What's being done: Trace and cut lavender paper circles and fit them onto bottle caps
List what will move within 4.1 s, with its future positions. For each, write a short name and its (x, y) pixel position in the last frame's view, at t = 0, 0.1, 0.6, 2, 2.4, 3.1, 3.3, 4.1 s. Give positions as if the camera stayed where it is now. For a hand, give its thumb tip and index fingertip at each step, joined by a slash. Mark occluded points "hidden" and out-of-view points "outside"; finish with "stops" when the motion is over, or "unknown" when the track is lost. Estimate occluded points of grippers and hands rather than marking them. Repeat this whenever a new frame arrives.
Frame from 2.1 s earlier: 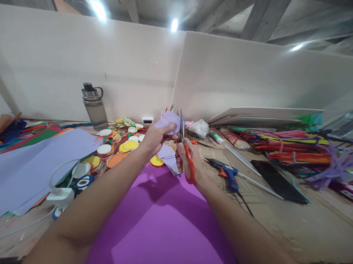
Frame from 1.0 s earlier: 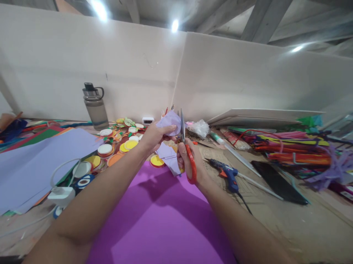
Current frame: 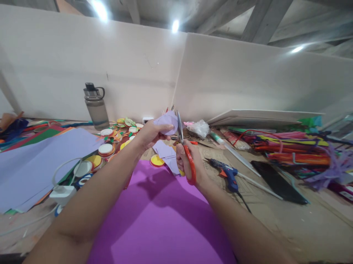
left hand: (175, 128)/(173, 123) (176, 126)/(172, 124) (180, 124)/(174, 126) (183, 126)/(175, 128) (182, 125)/(175, 126) (181, 124)/(175, 125) (180, 124)/(175, 126) (178, 123)/(173, 124)

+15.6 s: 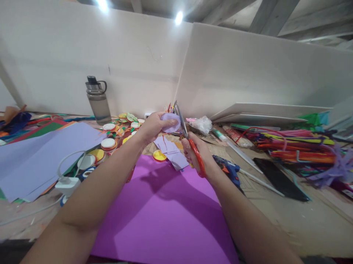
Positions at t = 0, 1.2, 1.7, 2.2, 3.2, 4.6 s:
red-handled scissors: hidden hidden (190, 139) (190, 146) (188, 160) hidden
lavender paper piece: (171, 122) (171, 124) (171, 124) (168, 124) (151, 128) (173, 143)
left hand: (181, 122)/(179, 120) (178, 125)/(178, 123) (179, 124)/(177, 122) (174, 121)/(170, 121) (154, 127)/(151, 125) (169, 136)/(170, 138)

